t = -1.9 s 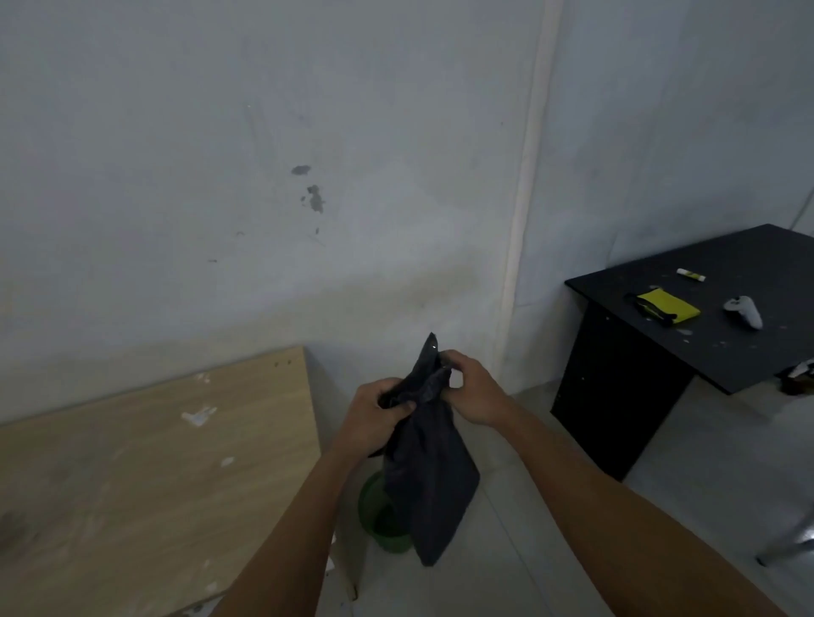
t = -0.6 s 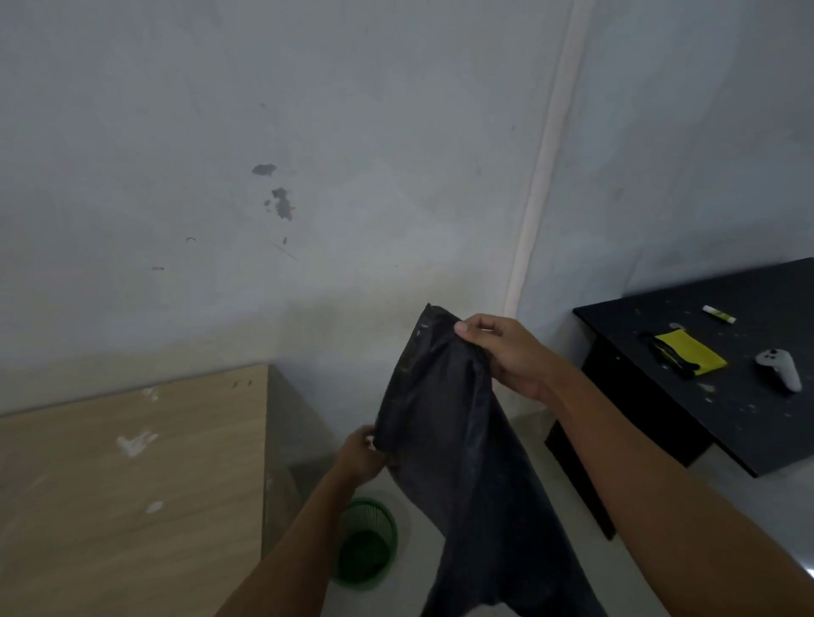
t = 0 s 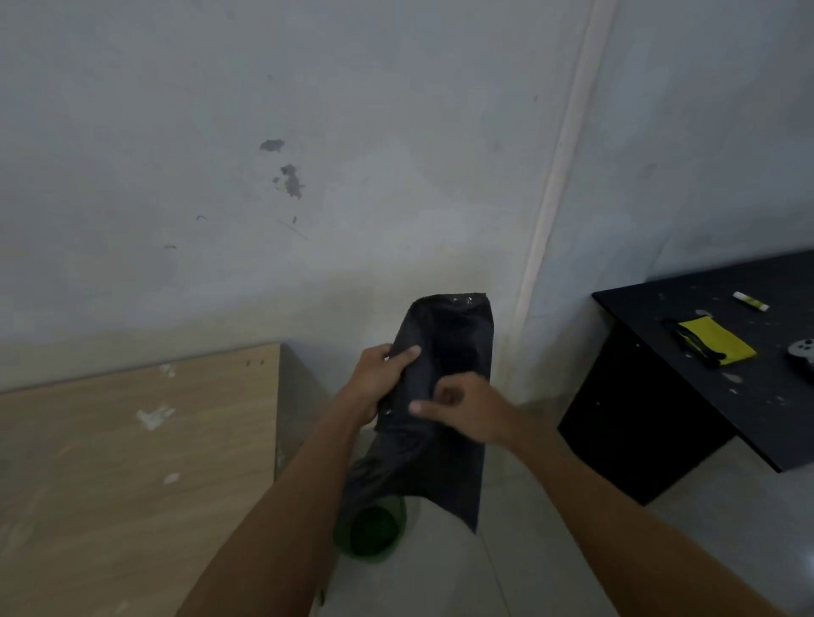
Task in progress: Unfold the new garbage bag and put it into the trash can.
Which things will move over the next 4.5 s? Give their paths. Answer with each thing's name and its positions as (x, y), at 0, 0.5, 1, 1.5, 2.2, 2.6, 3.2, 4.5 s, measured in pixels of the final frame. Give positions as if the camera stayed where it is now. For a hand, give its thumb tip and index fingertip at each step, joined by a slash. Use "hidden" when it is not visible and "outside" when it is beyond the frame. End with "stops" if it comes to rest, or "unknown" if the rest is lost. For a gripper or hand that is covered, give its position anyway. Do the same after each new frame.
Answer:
black garbage bag: (435, 420) (406, 456) (415, 464) (421, 430) (381, 496) (365, 484) (369, 479) (380, 503)
left hand: (417, 350)/(416, 360) (434, 416)/(414, 386) (396, 394)/(378, 395) (392, 396)/(398, 404) (333, 460)/(331, 459) (359, 441)/(362, 444) (341, 472)/(333, 473) (353, 497)/(346, 508)
right hand: (411, 409)/(428, 409) (423, 367)/(428, 377) (476, 399)/(474, 393) (423, 459)/(418, 448) (435, 462)/(442, 466) (392, 484)/(436, 468) (386, 441)/(390, 440) (399, 487)/(400, 480)

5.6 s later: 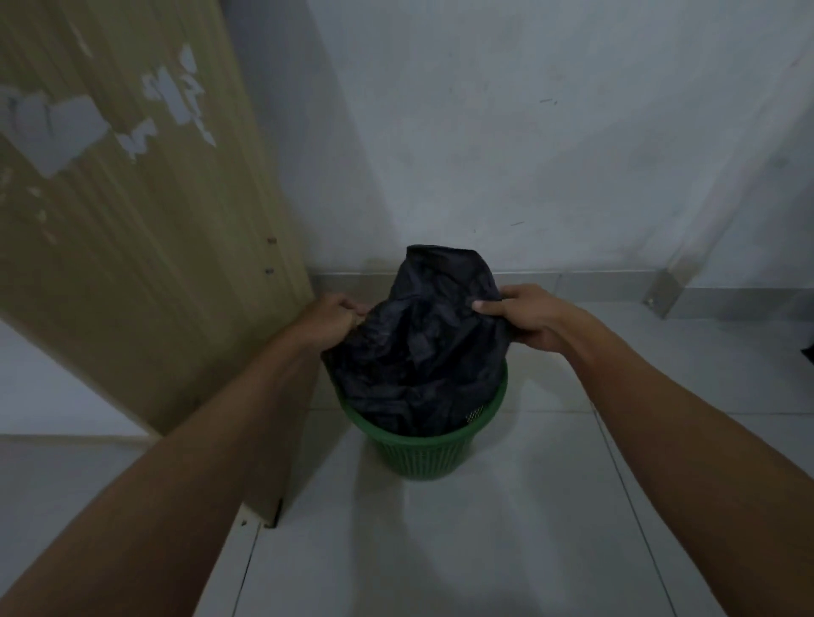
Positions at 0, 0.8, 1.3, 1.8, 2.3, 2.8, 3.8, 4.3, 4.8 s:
black garbage bag: (424, 350) (420, 369) (418, 376) (414, 382) (436, 364) (423, 383) (403, 394) stops
left hand: (354, 316)/(362, 318) (405, 328)/(379, 331) (363, 345)/(344, 352) (366, 334)/(379, 359) (466, 444)/(445, 417) (439, 458)/(438, 460) (367, 403)/(361, 325) (370, 428)/(375, 394) (357, 330)/(354, 313)
right hand: (471, 308)/(474, 306) (449, 310)/(446, 305) (479, 342)/(483, 352) (479, 357)/(475, 366) (492, 375)/(508, 343) (515, 426)/(494, 381) (437, 390)/(424, 368) (438, 415)/(433, 405) (441, 320)/(438, 301)

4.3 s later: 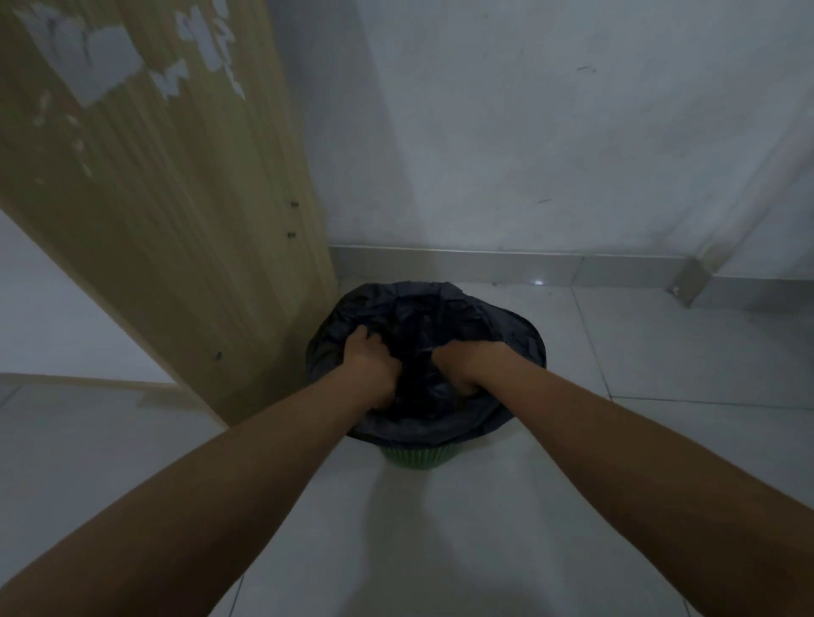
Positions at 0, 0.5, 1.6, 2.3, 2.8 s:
black garbage bag: (422, 364) (424, 363) (442, 363) (444, 365) (438, 379)
left hand: (386, 395)/(391, 363) (377, 297)/(374, 281) (409, 370)/(367, 292) (365, 317)/(332, 272) (415, 292)/(405, 304)
right hand: (454, 386)/(449, 377) (463, 291)/(460, 272) (493, 320)/(498, 292) (503, 270)/(505, 266) (439, 299)/(444, 291)

